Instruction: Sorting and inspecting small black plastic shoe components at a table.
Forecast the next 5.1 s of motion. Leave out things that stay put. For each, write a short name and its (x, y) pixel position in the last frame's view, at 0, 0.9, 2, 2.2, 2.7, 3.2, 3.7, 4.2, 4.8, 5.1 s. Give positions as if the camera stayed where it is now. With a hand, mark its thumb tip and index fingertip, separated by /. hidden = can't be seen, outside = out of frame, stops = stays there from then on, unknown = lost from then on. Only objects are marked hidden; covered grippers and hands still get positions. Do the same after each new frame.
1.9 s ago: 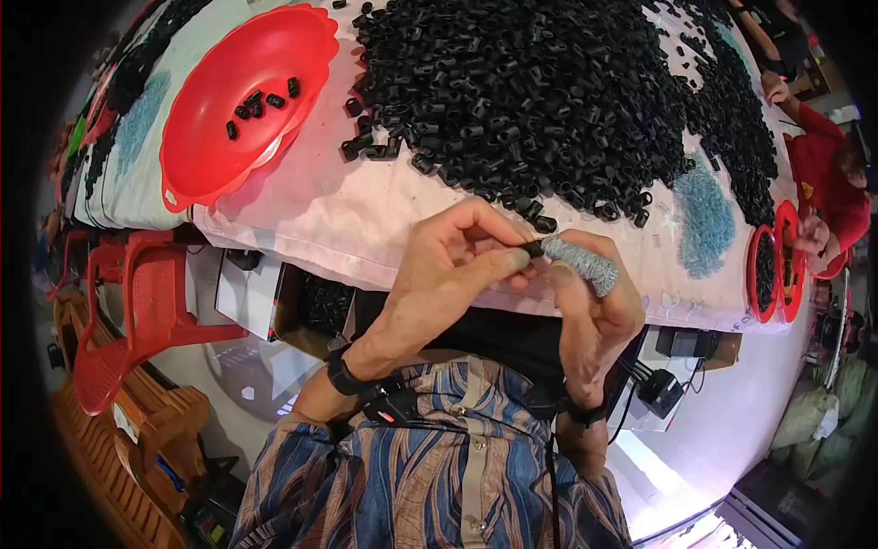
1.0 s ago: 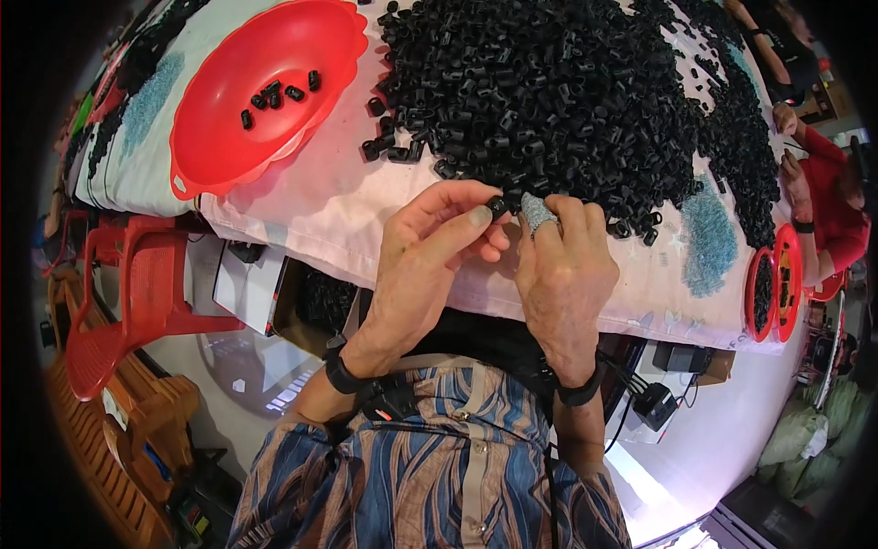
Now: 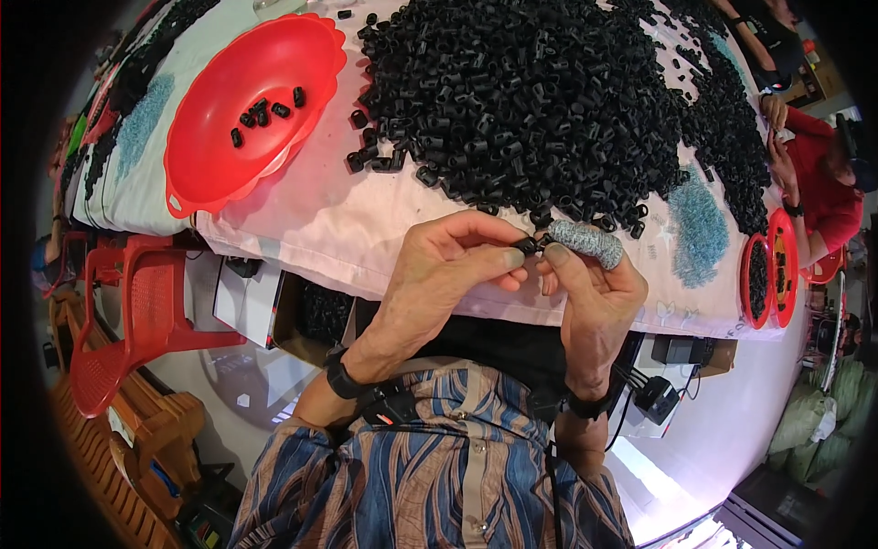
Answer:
black plastic shell: (525, 247) (532, 256) (534, 256) (534, 260) (546, 266) (279, 129) (263, 134) stops
black plastic shell: (487, 207) (487, 207) (487, 207) (487, 207) (487, 207) (487, 207) hidden hidden (463, 213) (474, 208)
left hand: (510, 254)/(517, 237) (515, 262)/(524, 243) (520, 261)/(528, 250) (524, 263)/(530, 256) (532, 269)/(538, 263) (275, 141)/(271, 128) (496, 234)/(498, 213) (478, 224)/(481, 215) (462, 218)/(461, 203) (467, 212)/(468, 193)
right hand: (555, 252)/(561, 230) (548, 255)/(557, 232) (520, 274)/(550, 244) (531, 269)/(553, 262) (539, 277)/(558, 264) (596, 267)/(606, 255) (596, 265)/(604, 254) (632, 268)/(638, 252) (523, 215)/(531, 209) (505, 276)/(517, 264)

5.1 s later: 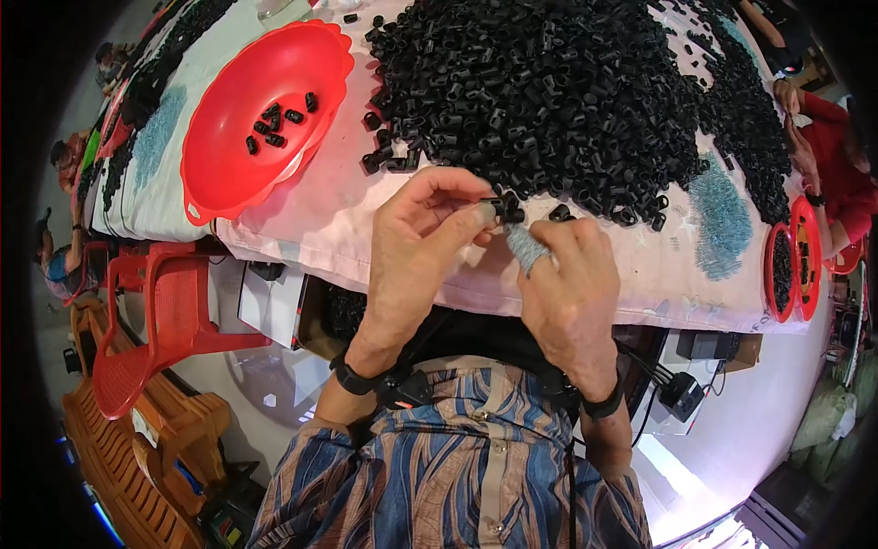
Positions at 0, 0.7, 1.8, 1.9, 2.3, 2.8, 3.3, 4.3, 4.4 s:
black plastic shell: (491, 205) (556, 244) (559, 253) (564, 259) (570, 265) (539, 229) (545, 238) (555, 254) (555, 254)
small black plastic insert: hidden hidden (588, 248) (588, 248) (588, 248) (588, 248) (590, 246) (564, 251) (563, 251)
left hand: (485, 208)/(484, 189) (541, 242)/(549, 225) (545, 260)/(549, 238) (550, 264)/(554, 245) (555, 274)/(558, 253) (523, 235)/(531, 212) (531, 243)/(540, 224) (547, 261)/(554, 238) (546, 260)/(555, 237)
right hand: (525, 272)/(537, 260) (601, 252)/(605, 236) (639, 274)/(645, 250) (611, 272)/(622, 243) (589, 269)/(599, 242) (632, 263)/(641, 245) (596, 258)/(605, 246) (583, 260)/(580, 239) (584, 259)/(581, 238)

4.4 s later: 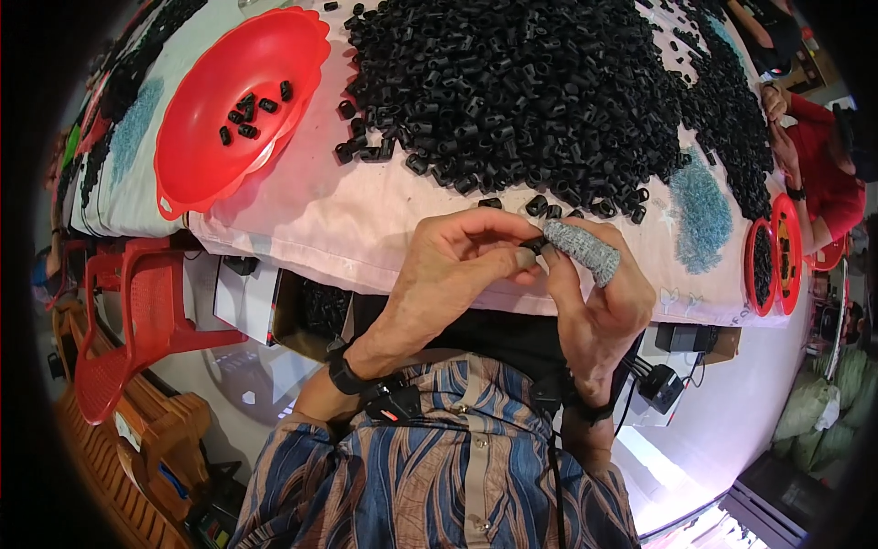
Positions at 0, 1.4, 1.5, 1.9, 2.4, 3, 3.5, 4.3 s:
black plastic shell: (532, 246) (538, 248) (544, 247) (546, 244) (549, 242) (557, 249) (547, 239) (262, 74)
left hand: (523, 253)/(533, 229) (523, 255)/(534, 235) (527, 253)/(537, 232) (527, 250)/(537, 230) (527, 246)/(538, 229) (536, 255)/(543, 237) (526, 243)/(532, 221) (495, 219)/(494, 183)
right hand: (562, 251)/(560, 230) (551, 254)/(560, 236) (553, 253)/(565, 237) (550, 252)/(563, 239) (549, 250)/(557, 236) (535, 259)/(565, 245) (527, 265)/(560, 237) (639, 261)/(650, 244)

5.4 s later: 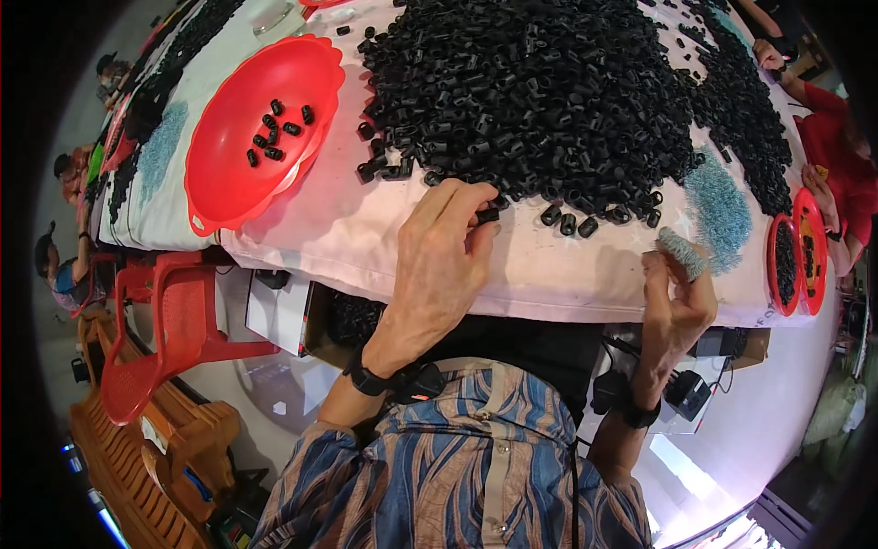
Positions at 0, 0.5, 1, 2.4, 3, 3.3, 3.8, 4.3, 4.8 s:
black plastic shell: (487, 215) (531, 220) (548, 247) (517, 225) stops
left hand: (486, 228)/(489, 196) (521, 224)/(533, 198) (532, 248)/(537, 231) (500, 228)/(514, 211) (506, 232)/(520, 213) stops
right hand: (657, 260)/(665, 238) (587, 242)/(590, 218) (576, 251)/(583, 229) (590, 241)/(605, 222) (581, 220)/(593, 202) (574, 230)/(579, 217) (594, 221)/(596, 203) (575, 217)/(581, 216) (578, 223)/(583, 220)

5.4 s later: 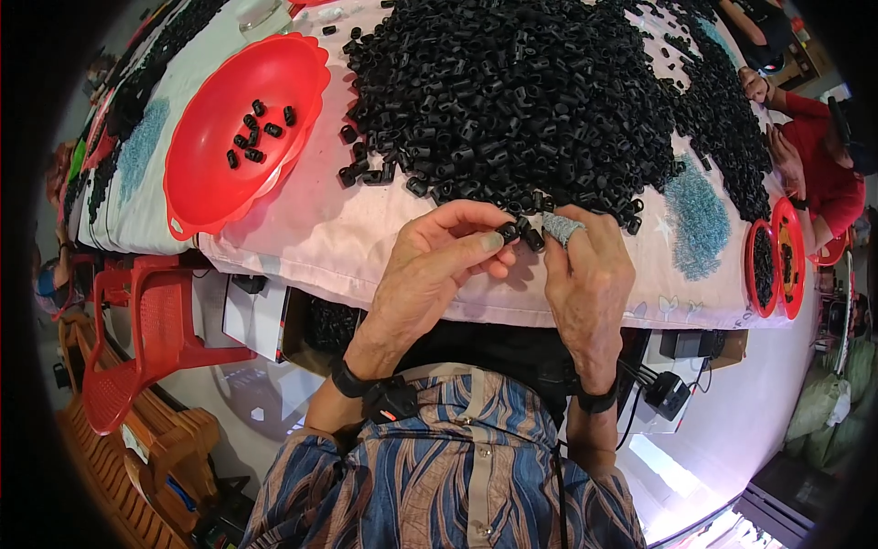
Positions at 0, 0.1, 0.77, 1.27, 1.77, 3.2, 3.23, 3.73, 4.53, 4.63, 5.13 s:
black plastic shell: (508, 233) (507, 234) (522, 247) (524, 250) (526, 248) (525, 238) (525, 238) (519, 238) (253, 147) stops
left hand: (492, 235)/(505, 219) (491, 236)/(505, 218) (508, 250)/(515, 234) (513, 259)/(520, 236) (510, 254)/(519, 233) (512, 242)/(516, 231) (512, 240)/(517, 231) (507, 235)/(514, 228) (374, 169)/(365, 150) (438, 207)/(431, 181) (453, 214)/(458, 198)
right hand: (555, 245)/(561, 236) (555, 245)/(559, 236) (544, 252)/(555, 224) (543, 254)/(551, 232) (540, 256)/(550, 229) (512, 256)/(537, 229) (513, 256)/(537, 230) (516, 252)/(529, 223) (622, 261)/(622, 247) (620, 263)/(622, 250) (681, 274)/(688, 262)

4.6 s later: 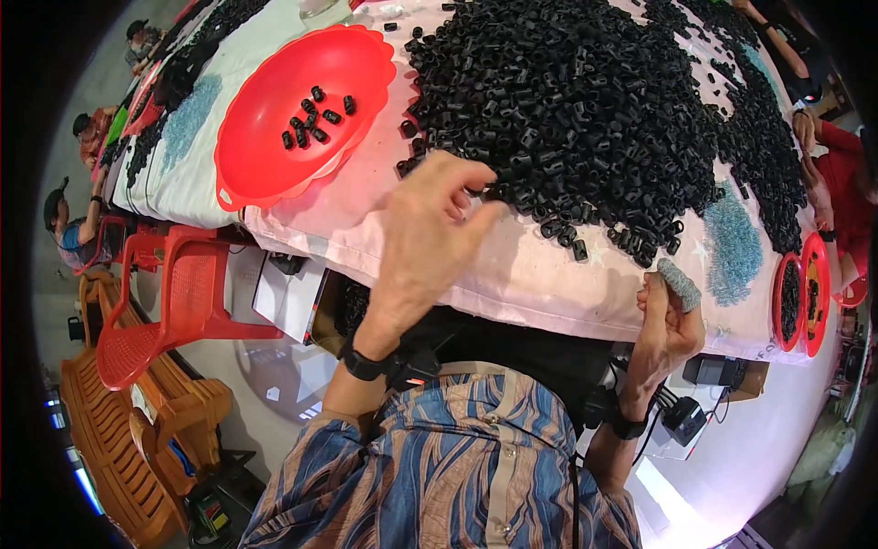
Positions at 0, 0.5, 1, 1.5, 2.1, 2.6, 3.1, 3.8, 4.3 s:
black plastic shell: hidden (500, 209) (529, 241) (552, 264) (568, 257) (576, 267) (564, 269) (561, 258) (549, 232)
left hand: (491, 207)/(487, 181) (504, 215)/(511, 200) (520, 255)/(529, 220) (544, 281)/(553, 247) (555, 269)/(561, 238) (563, 275)/(572, 253) (557, 274)/(561, 249) (549, 264)/(560, 239) (541, 239)/(550, 221)
right hand: (657, 280)/(660, 267) (713, 297)/(721, 286) (709, 255)/(714, 246) (686, 266)/(694, 247) (648, 279)/(656, 258) (595, 268)/(604, 248) (579, 267)/(588, 247) (581, 285)/(588, 269) (617, 253)/(626, 240)

